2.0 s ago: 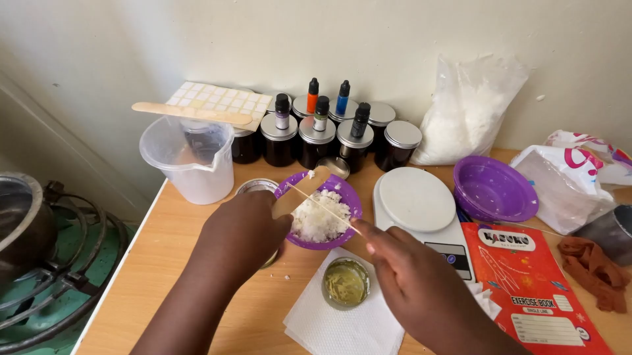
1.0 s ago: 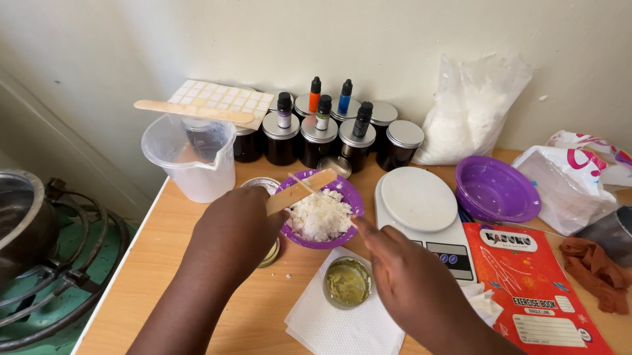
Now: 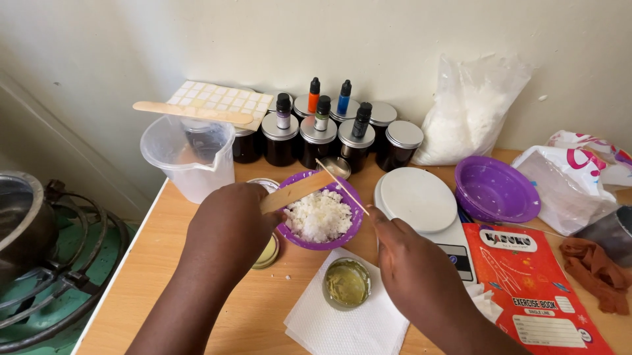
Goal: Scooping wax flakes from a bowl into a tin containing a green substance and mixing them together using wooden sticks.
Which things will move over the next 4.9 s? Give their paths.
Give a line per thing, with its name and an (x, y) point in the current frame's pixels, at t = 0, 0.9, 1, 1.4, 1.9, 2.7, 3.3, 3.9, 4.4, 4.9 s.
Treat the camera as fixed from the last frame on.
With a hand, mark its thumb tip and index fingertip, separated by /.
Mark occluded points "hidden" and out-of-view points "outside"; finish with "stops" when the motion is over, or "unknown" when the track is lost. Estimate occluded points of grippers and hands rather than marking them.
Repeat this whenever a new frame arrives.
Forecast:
tan wooden stick: (278, 199) (180, 139) (174, 136) (189, 146) stops
pale wooden stick: (359, 204) (361, 228) (362, 229) (364, 227) (409, 241) (374, 247) (381, 231) (404, 241) (394, 234) (392, 234)
small green-gold tin: (347, 283) (347, 283) (347, 283) (347, 283) (347, 283) (347, 283) (349, 284) (349, 283) (359, 289) (358, 299)
left hand: (281, 215)/(265, 221) (180, 158)/(161, 160) (172, 154)/(142, 121) (166, 155)/(182, 162) (340, 340)/(313, 296) (360, 311)/(329, 261) (363, 312)/(332, 256) (371, 306)/(345, 260) (376, 320)/(360, 281) (376, 331)/(368, 289)
right hand: (384, 245)/(370, 212) (378, 255)/(362, 222) (379, 255)/(363, 222) (372, 253)/(368, 222) (434, 263)/(419, 238) (398, 225)/(369, 213) (397, 186)/(381, 198) (441, 193)/(416, 230) (424, 177)/(409, 211) (421, 177)/(407, 209)

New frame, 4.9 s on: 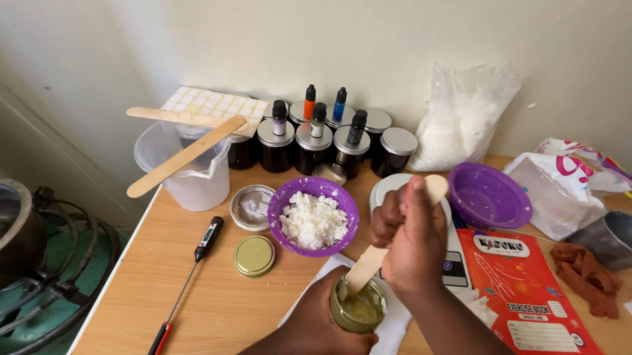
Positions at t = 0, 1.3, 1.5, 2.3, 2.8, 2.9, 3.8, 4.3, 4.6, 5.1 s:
pale wooden stick: (391, 240) (405, 245) (390, 245) (422, 272) (411, 282) (413, 282) (422, 264) (418, 266) (436, 251) (405, 261)
small green-gold tin: (357, 305) (361, 318) (354, 315) (349, 288) (348, 293) (348, 294) (351, 291) (356, 301) (351, 293) (354, 295)
left hand: (375, 337)/(366, 295) (393, 339)/(388, 318) outside/(380, 308) (378, 317)/(356, 274) (372, 324)/(379, 288) (370, 326)/(370, 294) (373, 320)/(348, 265) (378, 333)/(359, 281) (375, 325)/(354, 271) (378, 326)/(355, 267)
right hand: (419, 184)/(406, 215) (444, 189)/(426, 222) (429, 181)/(414, 219) (453, 253)/(435, 277) (442, 269)/(414, 289) (449, 278)/(421, 292) (444, 233)/(429, 266) (447, 235)/(430, 267) (483, 217)/(453, 247) (429, 228)/(414, 256)

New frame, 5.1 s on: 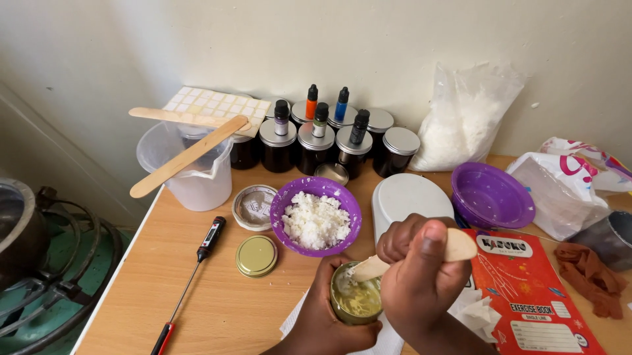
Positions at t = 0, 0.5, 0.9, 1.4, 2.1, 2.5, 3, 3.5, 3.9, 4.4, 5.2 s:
pale wooden stick: (408, 259) (397, 249) (424, 249) (414, 258) (413, 263) (417, 263) (407, 252) (394, 258) (414, 238) (407, 247) (408, 263)
small green-gold tin: (357, 294) (367, 314) (355, 286) (358, 312) (359, 299) (366, 315) (356, 298) (367, 326) (358, 289) (362, 310) (353, 295)
left hand: (380, 325)/(357, 266) (377, 348)/(372, 283) (366, 323)/(362, 260) (381, 351)/(381, 298) (366, 333)/(367, 276) (370, 351)/(369, 280) (381, 332)/(356, 273) (393, 325)/(409, 279) (363, 324)/(364, 266) (381, 346)/(372, 281) (380, 324)/(361, 278)
right hand: (432, 226)/(416, 255) (423, 196)/(407, 230) (449, 213)/(426, 242) (451, 216)/(428, 248) (428, 234)/(413, 266) (446, 222)/(426, 253) (415, 210)/(405, 245) (418, 203)/(405, 242) (442, 188)/(423, 221) (435, 194)/(422, 230) (430, 236)/(416, 264)

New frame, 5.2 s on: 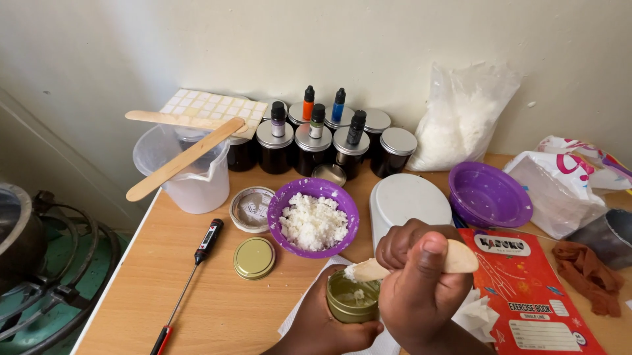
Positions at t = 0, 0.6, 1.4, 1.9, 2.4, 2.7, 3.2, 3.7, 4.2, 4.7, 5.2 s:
pale wooden stick: (409, 264) (410, 261) (417, 255) (410, 270) (408, 242) (410, 240) (411, 239) (417, 238) (402, 248) (398, 254) (390, 257)
small green-gold tin: (354, 296) (355, 328) (349, 287) (352, 294) (342, 285) (343, 285) (341, 286) (342, 288) (343, 288) (350, 296) (358, 312)
left hand: (381, 325)/(361, 279) (383, 349)/(384, 316) (371, 327)/(360, 271) (379, 329)/(363, 278) (367, 310)/(347, 262) (367, 309)/(347, 262) (366, 310)/(347, 263) (368, 311)/(346, 259) (371, 310)/(352, 262) (378, 320)/(361, 273) (372, 308)/(373, 301)
right hand: (431, 237)/(417, 265) (464, 215)/(432, 243) (442, 227)/(426, 260) (440, 254)/(419, 273) (451, 197)/(426, 230) (451, 193)/(430, 226) (448, 193)/(427, 230) (456, 189)/(431, 231) (422, 210)/(408, 243) (420, 218)/(405, 249) (412, 210)/(400, 243)

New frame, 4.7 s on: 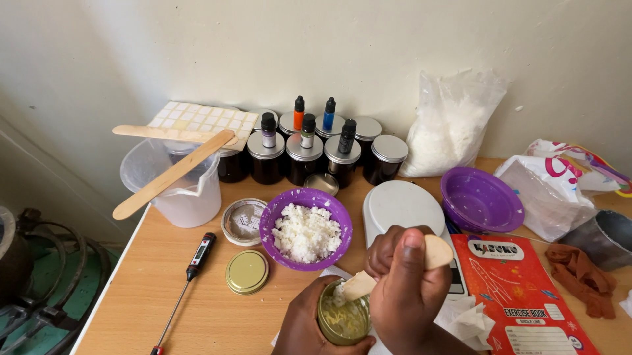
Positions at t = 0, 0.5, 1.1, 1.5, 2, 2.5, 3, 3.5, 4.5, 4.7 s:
pale wooden stick: (391, 272) (383, 274) (378, 272) (377, 272) (378, 270) (375, 272) (387, 259) (384, 249) (382, 212) (407, 174)
small green-gold tin: (345, 313) (353, 330) (352, 329) (353, 329) (352, 327) (351, 329) (340, 309) (325, 299) (326, 254) (336, 203)
left hand: (373, 339)/(355, 288) (367, 326)/(368, 317) outside/(371, 300) outside/(369, 303) outside/(367, 302) outside/(366, 307) (370, 337)/(352, 283) (355, 321)/(328, 265) (357, 276)/(325, 227) (363, 235)/(337, 185)
right hand: (412, 235)/(398, 266) (404, 225)/(393, 259) (383, 226)/(375, 264) (383, 229)/(380, 267) (384, 226)/(379, 266) (379, 227)/(378, 261) (403, 217)/(390, 250) (417, 206)/(394, 231) (397, 184)/(386, 184) (412, 155)/(397, 152)

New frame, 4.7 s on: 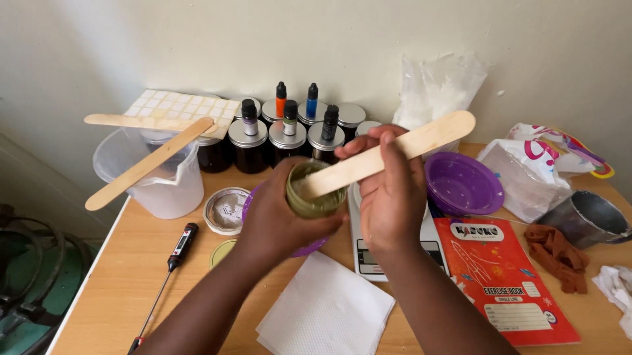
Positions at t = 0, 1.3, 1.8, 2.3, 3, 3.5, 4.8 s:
pale wooden stick: (383, 158) (355, 158) (347, 158) (333, 168) (318, 166) (327, 170) (339, 197)
small green-gold tin: (316, 189) (290, 163) (272, 156) (264, 156) (258, 154) (265, 161) (282, 187)
left hand: (343, 220)/(317, 171) (320, 183)/(272, 156) (232, 127)/(276, 124) (248, 129)/(260, 131) (240, 124)/(253, 125) (255, 123)/(270, 123) (288, 150)/(302, 155)
right hand: (388, 138)/(373, 135) (356, 153)/(358, 139) (353, 152)/(343, 149) (338, 163)/(325, 157) (336, 167)/(315, 157) (332, 170)/(322, 147) (327, 207)/(306, 180)

